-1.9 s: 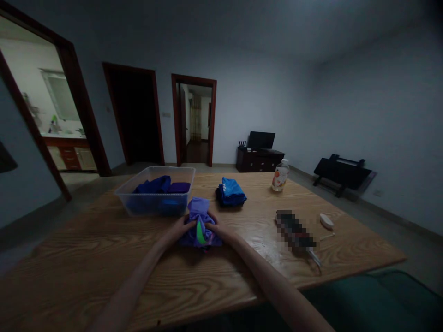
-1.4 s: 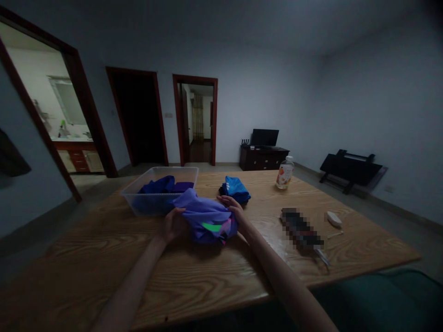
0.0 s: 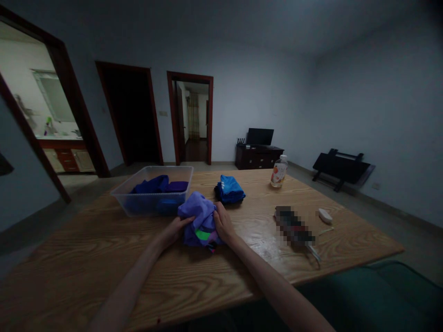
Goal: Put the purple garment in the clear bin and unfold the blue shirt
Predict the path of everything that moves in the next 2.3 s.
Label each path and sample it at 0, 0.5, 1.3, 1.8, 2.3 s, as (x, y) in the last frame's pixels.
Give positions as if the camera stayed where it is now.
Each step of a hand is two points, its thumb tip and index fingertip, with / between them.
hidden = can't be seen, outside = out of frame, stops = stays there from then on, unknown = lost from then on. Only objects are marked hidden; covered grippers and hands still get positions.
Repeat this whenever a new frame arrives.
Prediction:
purple garment with green and pink print: (198, 221) (196, 224) (197, 225) (196, 217) (186, 197)
left hand: (196, 217)/(199, 210) (196, 215)/(199, 211) (200, 222)/(200, 213) (188, 203)/(187, 192) (181, 150)/(177, 142)
right hand: (214, 211)/(210, 210) (211, 212)/(206, 213) (208, 215)/(205, 218) (216, 205)/(211, 214) (201, 236)/(196, 223)

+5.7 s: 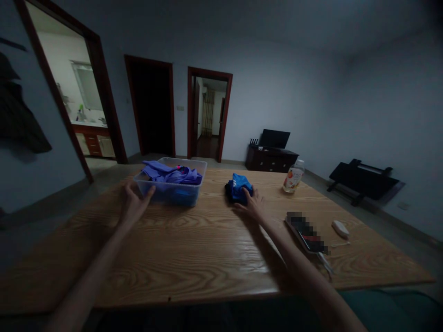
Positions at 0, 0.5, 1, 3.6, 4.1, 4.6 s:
clear plastic bin: (172, 184) (202, 177) (210, 177) stops
blue shirt with white logos: (240, 187) (244, 193) (222, 227) (208, 249) (198, 245) (200, 244)
dark folded garment: (233, 197) (236, 204) (207, 237) (210, 217) stops
left hand: (155, 187)/(131, 181) (191, 183)/(176, 176) (207, 211)/(204, 204) unknown
right hand: (237, 203)/(244, 188) (251, 207)/(252, 194) (231, 245)/(231, 228) (234, 253)/(231, 239) (241, 249)/(238, 236) (217, 269)/(213, 264)

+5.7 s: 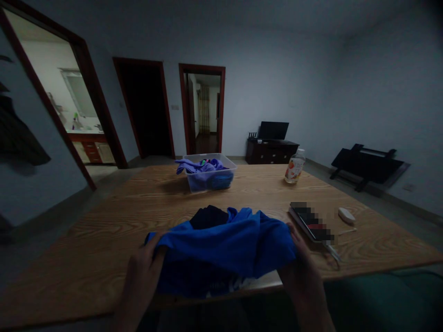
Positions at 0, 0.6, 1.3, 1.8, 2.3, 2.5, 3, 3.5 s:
blue shirt with white logos: (221, 249) (201, 256) (203, 244) (203, 268) (194, 269) (195, 263) (197, 233) (204, 247)
left hand: (162, 240)/(167, 232) (214, 224)/(215, 223) (157, 167)/(165, 163) (176, 245)/(179, 229) unknown
right hand: (290, 234)/(283, 223) (235, 224)/(222, 224) (261, 156)/(258, 154) (248, 274)/(237, 252) (243, 219)/(242, 214) (247, 205)/(245, 206) (243, 154)/(242, 152) (250, 265)/(242, 236)

